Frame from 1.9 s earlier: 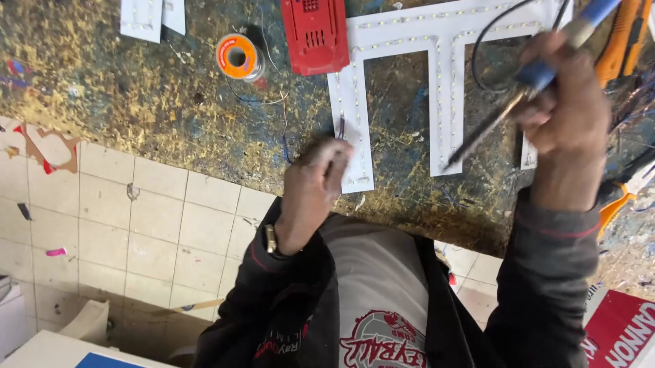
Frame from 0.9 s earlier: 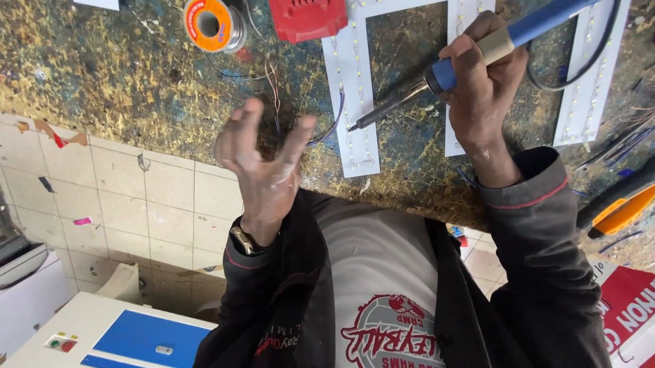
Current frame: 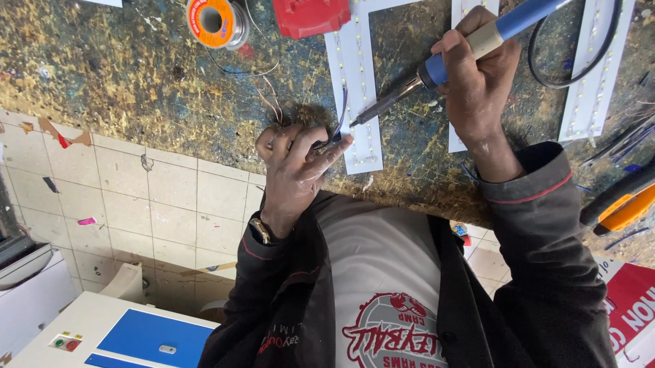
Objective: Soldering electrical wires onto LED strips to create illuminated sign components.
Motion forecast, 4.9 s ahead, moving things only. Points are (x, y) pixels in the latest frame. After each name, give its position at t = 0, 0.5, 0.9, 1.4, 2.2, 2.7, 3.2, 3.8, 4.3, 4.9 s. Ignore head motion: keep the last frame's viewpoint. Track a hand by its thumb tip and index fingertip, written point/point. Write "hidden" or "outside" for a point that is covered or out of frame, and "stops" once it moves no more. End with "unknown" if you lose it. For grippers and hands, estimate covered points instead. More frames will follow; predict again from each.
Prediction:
blue-handled soldering iron: (435, 71) (437, 72) (436, 73) (437, 72) (437, 72) (436, 72) (437, 73) (452, 75) (437, 92) (420, 84)
left hand: (336, 141)/(352, 137) (326, 140)/(342, 134) (325, 138)/(331, 136) (327, 135)/(350, 144) (329, 134)/(356, 144) (338, 138)/(355, 143) (323, 134)/(357, 143) (317, 133)/(355, 141) (319, 133)/(356, 140) (312, 133)/(353, 141)
right hand: (454, 53)/(447, 51) (459, 55)/(453, 49) (456, 57)/(449, 53) (459, 58)/(453, 49) (460, 60)/(453, 46) (459, 59)/(452, 44) (462, 64)/(453, 44) (476, 47)/(475, 51) (448, 64)/(460, 64) (426, 61)/(434, 56)

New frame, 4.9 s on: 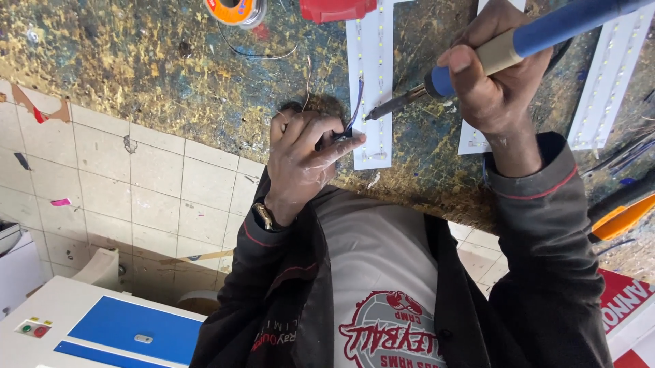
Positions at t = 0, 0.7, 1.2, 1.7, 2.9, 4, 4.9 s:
blue-handled soldering iron: (442, 81) (442, 80) (438, 107) (451, 66) (442, 57) (442, 60) (447, 52)
left hand: (322, 124)/(368, 135) (321, 126)/(370, 136) (327, 126)/(371, 135) (327, 124)/(369, 134) (341, 128)/(371, 135) (329, 125)/(372, 135) (332, 126)/(372, 134)
right hand: (454, 58)/(458, 54) (450, 57)/(456, 57) (432, 96)/(448, 105) (459, 33)/(469, 53) (461, 39)/(449, 34) (461, 43)/(448, 37) (475, 46)/(476, 12)

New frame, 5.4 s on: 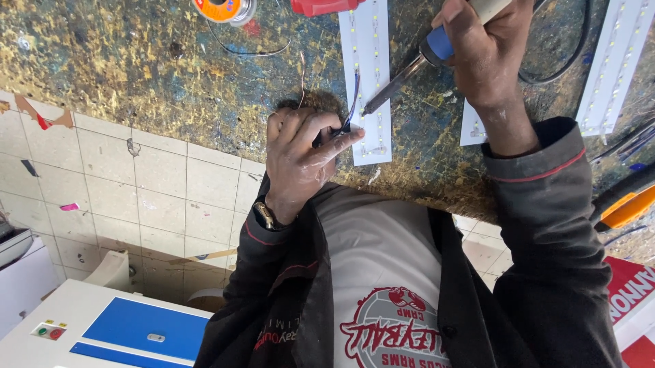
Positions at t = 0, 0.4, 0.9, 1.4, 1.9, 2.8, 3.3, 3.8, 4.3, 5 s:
right hand: (464, 32)/outside (467, 38)/outside (470, 31)/outside (468, 24)/(464, 5) (465, 33)/outside (472, 24)/(460, 8) (466, 23)/(460, 1) (468, 29)/(454, 11) (466, 26)/(461, 1) (462, 23)/outside

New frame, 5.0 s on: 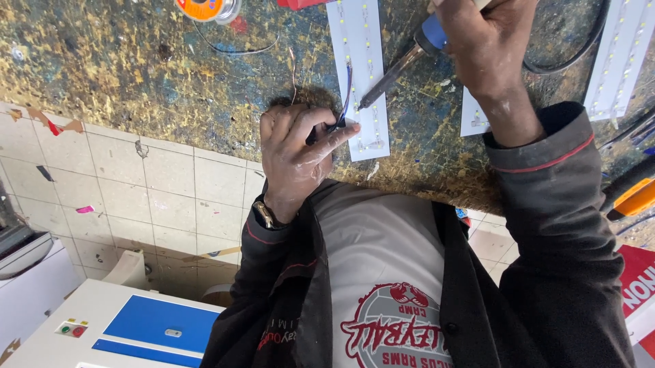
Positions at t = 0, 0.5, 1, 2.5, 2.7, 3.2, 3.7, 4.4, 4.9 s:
blue-handled soldering iron: (433, 33) outside hidden (447, 38) (447, 39) (476, 18) (460, 56) (454, 54) (454, 53)
right hand: (455, 7)/outside outside unknown

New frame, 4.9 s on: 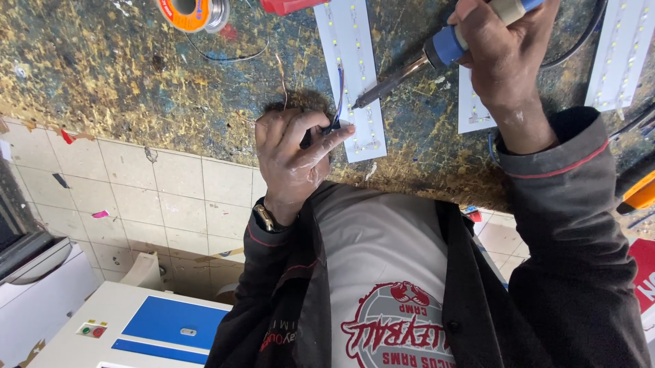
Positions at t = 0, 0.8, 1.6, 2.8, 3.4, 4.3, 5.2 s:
thin blue and copper wire leads: (318, 129) (319, 129) (319, 129) (312, 129) (267, 141) (283, 101) (286, 33)
left hand: (309, 122)/(353, 128) (313, 122)/(353, 127) (314, 122)/(354, 126) (318, 129)/(341, 129) (252, 138)/(243, 132) (273, 67)/(263, 77) (278, 17)/(281, 57)
right hand: (475, 26)/(481, 3) (462, 34)/(472, 19) (464, 29)/(470, 18) unknown

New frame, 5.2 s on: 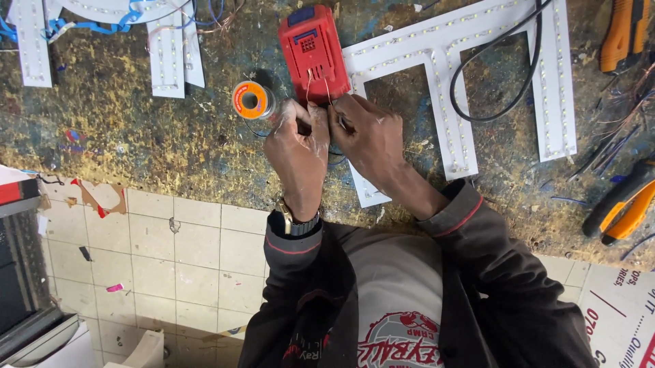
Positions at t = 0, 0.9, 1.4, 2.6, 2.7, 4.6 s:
thin blue and copper wire leads: (318, 114) (327, 117) (332, 115) (412, 226) (412, 226) hidden
left hand: (312, 106)/(314, 129) (325, 104)/(323, 122) (322, 114)/(322, 132) (262, 243)/(325, 204) (256, 215)/(318, 163) (472, 123)/(464, 63)
right hand: (333, 106)/(336, 119) (328, 112)/(339, 118) (336, 119)/(341, 128) (348, 367)/(336, 318) outside/(342, 309) outside

